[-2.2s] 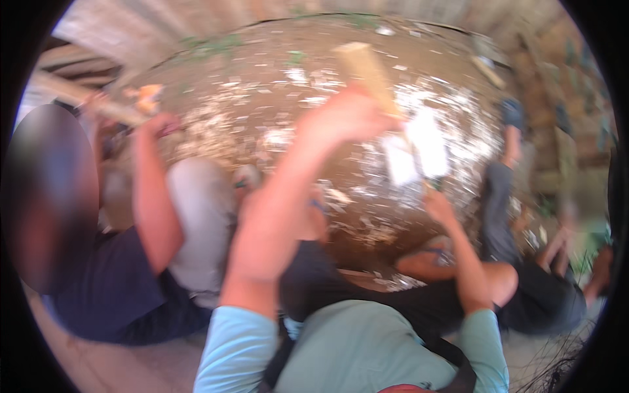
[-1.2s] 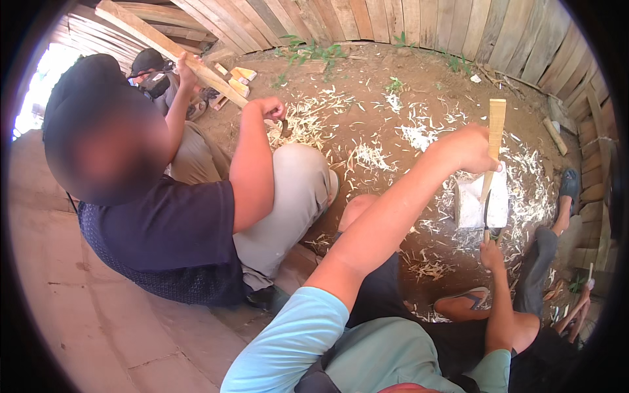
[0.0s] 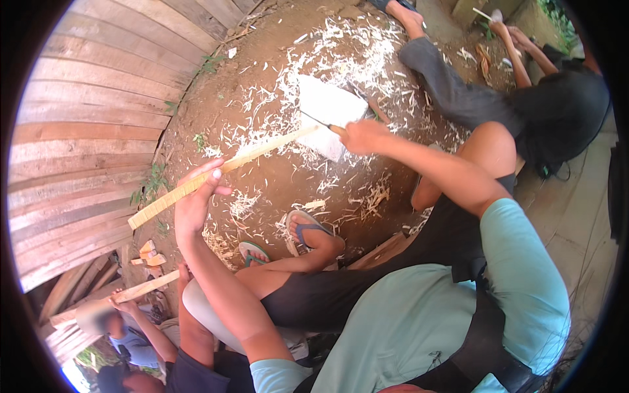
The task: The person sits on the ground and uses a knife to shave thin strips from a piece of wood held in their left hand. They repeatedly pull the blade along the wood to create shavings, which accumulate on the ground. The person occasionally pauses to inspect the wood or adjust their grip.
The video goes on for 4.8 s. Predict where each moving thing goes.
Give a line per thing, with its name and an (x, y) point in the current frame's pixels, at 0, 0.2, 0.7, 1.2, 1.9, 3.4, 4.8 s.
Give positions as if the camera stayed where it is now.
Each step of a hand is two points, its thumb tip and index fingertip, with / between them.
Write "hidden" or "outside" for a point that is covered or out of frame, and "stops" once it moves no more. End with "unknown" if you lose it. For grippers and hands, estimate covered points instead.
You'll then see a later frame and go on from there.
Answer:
long pale wooden strip: (231, 164) (240, 157) (236, 161) (224, 135) (208, 160) (201, 186) (224, 159)
curved knife with wooden handle: (327, 126) (332, 97) (337, 133) (348, 144) (335, 116) (333, 146) (266, 131)
left hand: (217, 173)/(219, 161) (222, 170)/(223, 158) (225, 175)/(225, 160) (180, 127)/(189, 117) (140, 155)/(159, 146) (131, 187)/(145, 190) (133, 170)/(150, 142)
right hand: (345, 136)/(350, 132) (334, 128)/(337, 115) (348, 137)/(356, 141) (357, 161)/(362, 164) (347, 134)/(362, 138) (352, 160)/(358, 151) (285, 154)/(286, 144)

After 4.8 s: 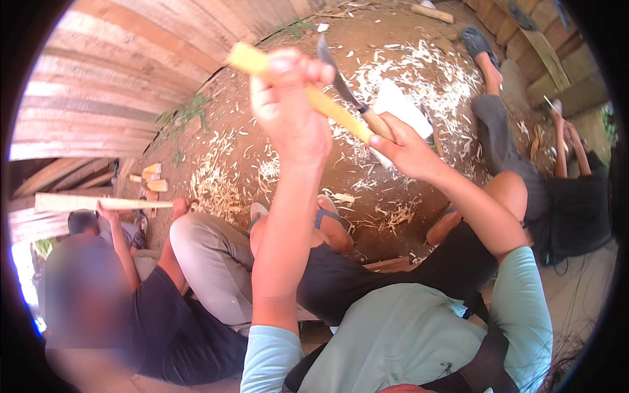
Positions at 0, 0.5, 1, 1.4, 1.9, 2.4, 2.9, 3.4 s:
long pale wooden strip: (332, 110) (397, 105) (397, 110) (400, 106) (403, 103) (402, 108) stops
curved knife with wooden handle: (362, 108) (407, 87) (404, 90) (409, 90) (409, 87) (407, 91) stops
right hand: (370, 136)/(372, 128) (407, 116)/(409, 107) (406, 120)/(406, 111) (410, 121)/(410, 113) (411, 117)/(411, 109) (411, 120)/(410, 114) stops

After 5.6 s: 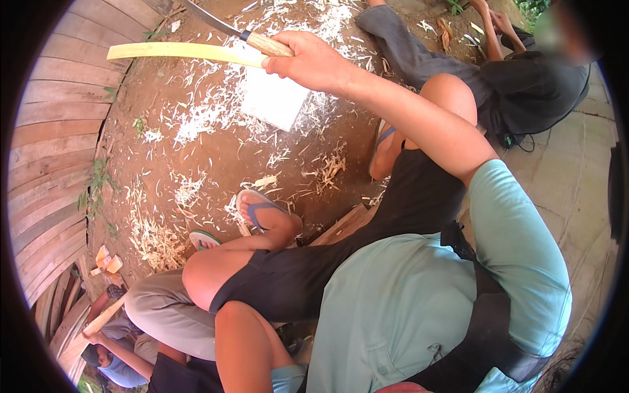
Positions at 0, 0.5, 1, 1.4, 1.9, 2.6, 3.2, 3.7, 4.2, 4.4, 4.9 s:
long pale wooden strip: (246, 58) (243, 58) (242, 58) (265, 40) (265, 41) (263, 41) (264, 47) (266, 48) (292, 37) (312, 36) (348, 28)
curved knife with wooden handle: (244, 35) (243, 36) (238, 37) (270, 25) (269, 25) (270, 25) (268, 31) (269, 31) (303, 19) (328, 20) (365, 12)
right hand: (266, 63)/(272, 62) (265, 66)/(272, 63) (267, 67)/(268, 63) (286, 49)/(283, 48) (283, 46)/(278, 41) (286, 46)/(280, 43) (284, 52)/(279, 50) (286, 57)/(283, 56) (308, 43)/(309, 46) (328, 47)/(330, 49) (367, 44)/(369, 42)

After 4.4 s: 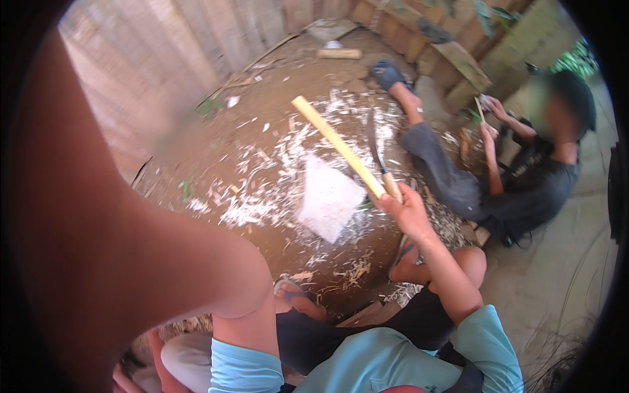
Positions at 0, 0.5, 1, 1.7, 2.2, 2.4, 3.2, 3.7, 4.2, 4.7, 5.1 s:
long pale wooden strip: (371, 183) (401, 191) (405, 192) (449, 269) (394, 194) (406, 182) (354, 210) (325, 213) (318, 228) (331, 228) (332, 226)
curved knife with wooden handle: (384, 170) (415, 176) (414, 166) (408, 173) (404, 178) (419, 151) (363, 185) (310, 215) (310, 252) (326, 252) (327, 255)
right hand: (382, 196)/(382, 195) (413, 207)/(412, 198) (408, 200)/(410, 192) (403, 205)/(401, 200) (397, 204)/(399, 197) (409, 191)/(412, 185) (363, 220)/(355, 219) (327, 247)/(325, 233) (301, 281)/(302, 292) (331, 276)/(328, 282) (328, 280)/(326, 284)

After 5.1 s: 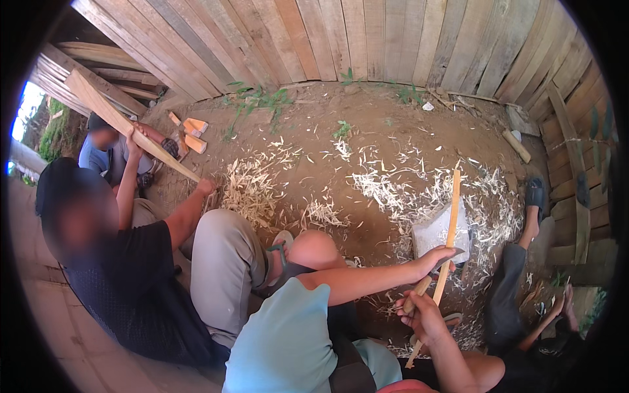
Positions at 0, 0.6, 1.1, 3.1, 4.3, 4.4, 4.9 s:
long pale wooden strip: (447, 260) (451, 266) (451, 269) (398, 190) (404, 221) (401, 226) (395, 231)
curved knife with wooden handle: (430, 275) (435, 280) (434, 283) (476, 248) (438, 259) (438, 261) (436, 264)
left hand: (455, 249)/(459, 254) (459, 258)/(459, 264) (459, 265)/(460, 267) (414, 214)/(416, 207) (417, 240)/(410, 234) (413, 243)/(406, 237) (404, 247)/(401, 239)
right hand: (414, 293)/(407, 295) (413, 296)/(413, 293) (407, 297)/(408, 292) (447, 264)/(448, 255) (434, 275)/(437, 276) stops

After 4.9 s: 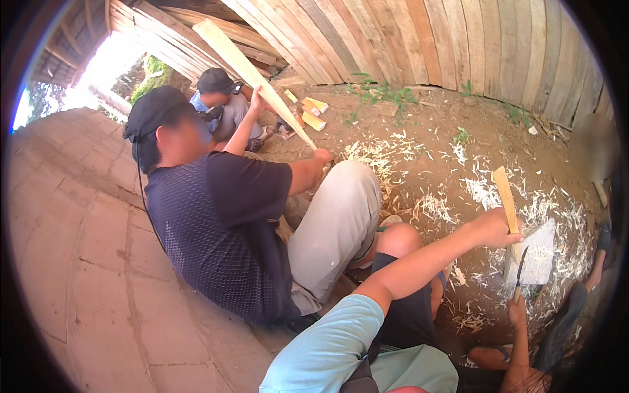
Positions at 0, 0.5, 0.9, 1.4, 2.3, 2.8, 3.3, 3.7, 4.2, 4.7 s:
long pale wooden strip: (512, 221) (506, 203) (493, 209) (492, 207) (496, 206) (494, 203) (496, 210) (493, 212) (498, 215) (499, 218)
curved knife with wooden handle: (518, 285) (530, 283) (574, 312) (524, 283) (541, 297) (518, 281) (513, 288) (560, 269) (525, 278) (518, 281)
left hand: (517, 237)/(514, 231) (525, 235)/(522, 232) (515, 241)/(514, 235) (514, 241)/(514, 235) (515, 243)/(516, 237) stops
right hand: (512, 301)/(514, 300) (518, 298)/(522, 300) (572, 302)/(570, 295) (521, 300)/(526, 303) (523, 298)/(528, 300) (512, 295)/(509, 306) (506, 304)/(511, 307) (547, 297)/(546, 298) (521, 291)/(524, 296) (513, 296)/(514, 302)

